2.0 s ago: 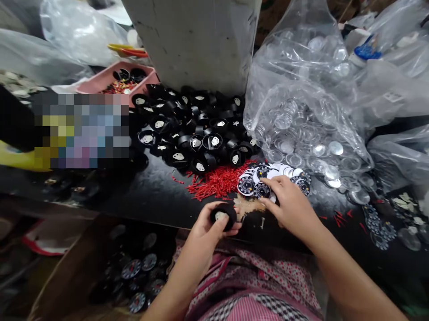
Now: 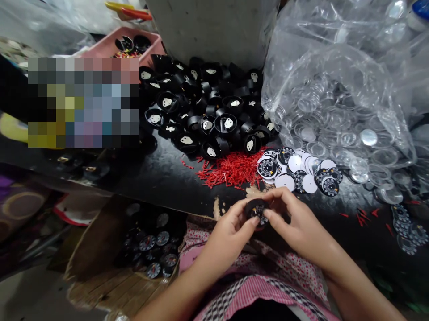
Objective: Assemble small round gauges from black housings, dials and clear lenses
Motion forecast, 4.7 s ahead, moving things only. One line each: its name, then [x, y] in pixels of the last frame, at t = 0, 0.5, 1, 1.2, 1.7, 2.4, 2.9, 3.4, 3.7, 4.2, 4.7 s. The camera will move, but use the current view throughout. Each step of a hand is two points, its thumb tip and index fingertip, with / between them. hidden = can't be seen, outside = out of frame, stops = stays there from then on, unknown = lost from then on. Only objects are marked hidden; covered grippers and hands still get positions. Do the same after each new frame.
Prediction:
black round gauge housing: [255, 211] [210, 202] [223, 195] [228, 200] [243, 192] [243, 192] [254, 190] [258, 195] [260, 193] [260, 197] [268, 200]
black printed dial disc: [257, 214] [210, 201] [224, 194] [228, 199] [246, 193] [246, 193] [255, 191] [258, 195] [260, 193] [260, 197] hidden
small red gauge needle: hidden hidden [246, 192] [248, 192] [247, 197] [248, 195] [253, 195] [258, 196] [260, 193] [260, 196] hidden
clear round lens: hidden hidden hidden hidden hidden hidden hidden hidden [316, 141] [318, 142] [269, 200]
left hand: [260, 217]/[263, 201] [214, 203]/[214, 194] [225, 195]/[232, 190] [226, 196]/[229, 187] [247, 197]/[247, 186] [249, 201]/[248, 182] [253, 195]/[255, 187] [252, 192]/[254, 184] [252, 188]/[259, 183] [251, 187]/[260, 185] [269, 201]/[268, 181]
right hand: [266, 210]/[263, 202] [238, 187]/[241, 188] [248, 198]/[249, 200] [250, 197]/[253, 203] [252, 196]/[254, 205] [257, 200]/[256, 204] [260, 194]/[257, 198] [317, 147]/[311, 140] [319, 145]/[316, 138] [317, 148]/[310, 141] [275, 176]/[272, 188]

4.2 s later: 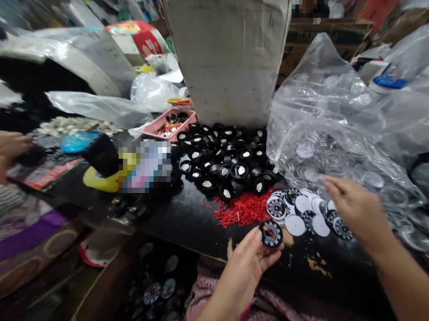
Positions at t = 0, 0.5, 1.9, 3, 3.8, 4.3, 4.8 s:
black round gauge housing: [271, 235] [279, 239] hidden hidden hidden hidden hidden
black round gauge housing: hidden [209, 185] [210, 199] [267, 229] [261, 246] [245, 239] [255, 234]
black printed dial disc: hidden hidden [295, 223] [270, 230] [262, 250] [246, 239] [256, 233]
clear round lens: [318, 181] [280, 239] hidden hidden hidden hidden hidden
left hand: [263, 225]/[270, 223] [280, 240]/[278, 219] [209, 202]/[202, 193] [265, 231]/[267, 217] [265, 256]/[269, 237] [246, 238]/[247, 231] [253, 232]/[252, 222]
right hand: [318, 187]/[312, 180] [282, 215]/[281, 226] [297, 222]/[297, 216] [274, 224]/[274, 224] [274, 251]/[270, 243] [270, 219]/[274, 223] [270, 233]/[271, 236]

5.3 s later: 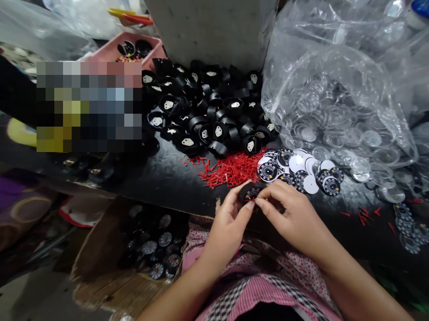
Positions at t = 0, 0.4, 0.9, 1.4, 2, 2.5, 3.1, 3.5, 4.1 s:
black round gauge housing: [250, 193] [247, 199] [248, 194] [252, 197] [266, 196] [265, 207] hidden hidden hidden
black round gauge housing: [187, 142] [187, 142] [187, 142] [187, 142] [187, 142] [187, 142] [187, 142] [183, 146] [229, 197]
black printed dial disc: [252, 193] [251, 194] [250, 194] [254, 198] [266, 197] hidden hidden hidden hidden
small red gauge needle: [254, 200] [252, 198] [250, 197] [254, 199] [266, 196] hidden hidden hidden hidden
clear round lens: hidden hidden hidden hidden [270, 174] [266, 207] hidden hidden hidden
left hand: [253, 200]/[251, 184] [250, 206]/[250, 189] [251, 201]/[251, 184] [247, 195]/[246, 184] [254, 191]/[262, 189] [267, 212]/[267, 188] [178, 245]/[181, 223] [194, 146]/[183, 139] [220, 189]/[230, 186]
right hand: [259, 199]/[259, 207] [258, 204]/[261, 217] [258, 199]/[254, 200] [300, 177]/[294, 179] [278, 190]/[272, 174] [270, 182]/[267, 197] [244, 192]/[244, 204] [250, 206]/[252, 215] [286, 167]/[281, 168]

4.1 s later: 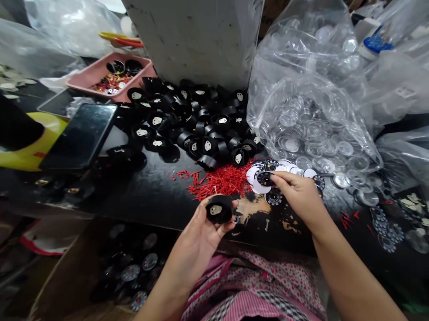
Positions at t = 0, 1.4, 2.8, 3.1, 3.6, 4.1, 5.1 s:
black round gauge housing: [219, 210] [230, 218] [232, 204] [232, 211] [237, 203] [240, 203] [252, 209]
black printed dial disc: [265, 178] [231, 219] [234, 207] [236, 206] [238, 205] [242, 204] hidden
clear round lens: hidden hidden hidden hidden hidden [296, 142] [252, 210]
left hand: [209, 202]/[220, 198] [230, 221]/[231, 204] [236, 210]/[234, 199] [233, 219]/[233, 202] [236, 209]/[238, 194] [231, 205]/[233, 194] [255, 213]/[254, 188]
right hand: [273, 178]/[268, 178] [248, 209]/[243, 209] [243, 208]/[244, 219] [242, 214]/[247, 227] [242, 207]/[240, 212] [295, 145]/[290, 143] [255, 182]/[256, 202]

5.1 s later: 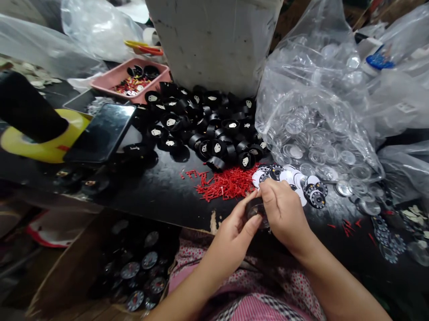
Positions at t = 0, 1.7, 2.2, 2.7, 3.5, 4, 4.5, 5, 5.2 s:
black round gauge housing: hidden hidden hidden [188, 120] [215, 167] [220, 212] [234, 210] [250, 213] [247, 215]
black printed dial disc: hidden [265, 198] [265, 198] [265, 198] [265, 198] [262, 196] [257, 207] [255, 213] [250, 217]
right hand: [261, 185]/[262, 204] [281, 133]/[284, 125] [312, 199]/[309, 187] [270, 207]/[278, 184] [275, 209]/[269, 203] [264, 197]/[263, 197] [262, 208]/[259, 198] [256, 206]/[259, 209] [253, 211]/[258, 208]

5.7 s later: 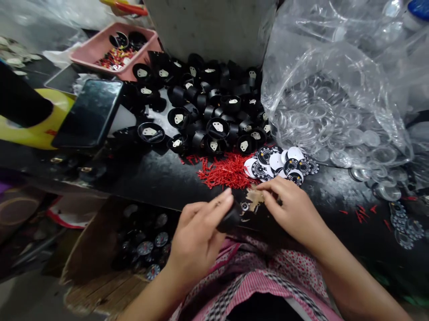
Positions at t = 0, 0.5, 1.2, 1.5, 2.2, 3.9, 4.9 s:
black round gauge housing: [230, 214] [230, 194] [246, 192] [248, 194] [246, 195] hidden [264, 211]
black printed dial disc: [243, 198] [229, 193] [248, 191] [251, 194] [250, 195] hidden hidden
small red gauge needle: hidden [249, 188] [248, 198] [250, 199] [250, 198] hidden hidden
clear round lens: hidden hidden hidden hidden hidden [306, 169] [266, 210]
left hand: [224, 218]/[233, 194] [231, 196]/[234, 186] [247, 196]/[246, 183] [251, 199]/[250, 187] [250, 199]/[249, 182] unknown
right hand: [266, 190]/[258, 190] [252, 189]/[255, 195] [256, 198]/[255, 205] [258, 198]/[259, 208] [258, 196]/[254, 199] [313, 168]/[311, 165] [269, 187]/[269, 207]

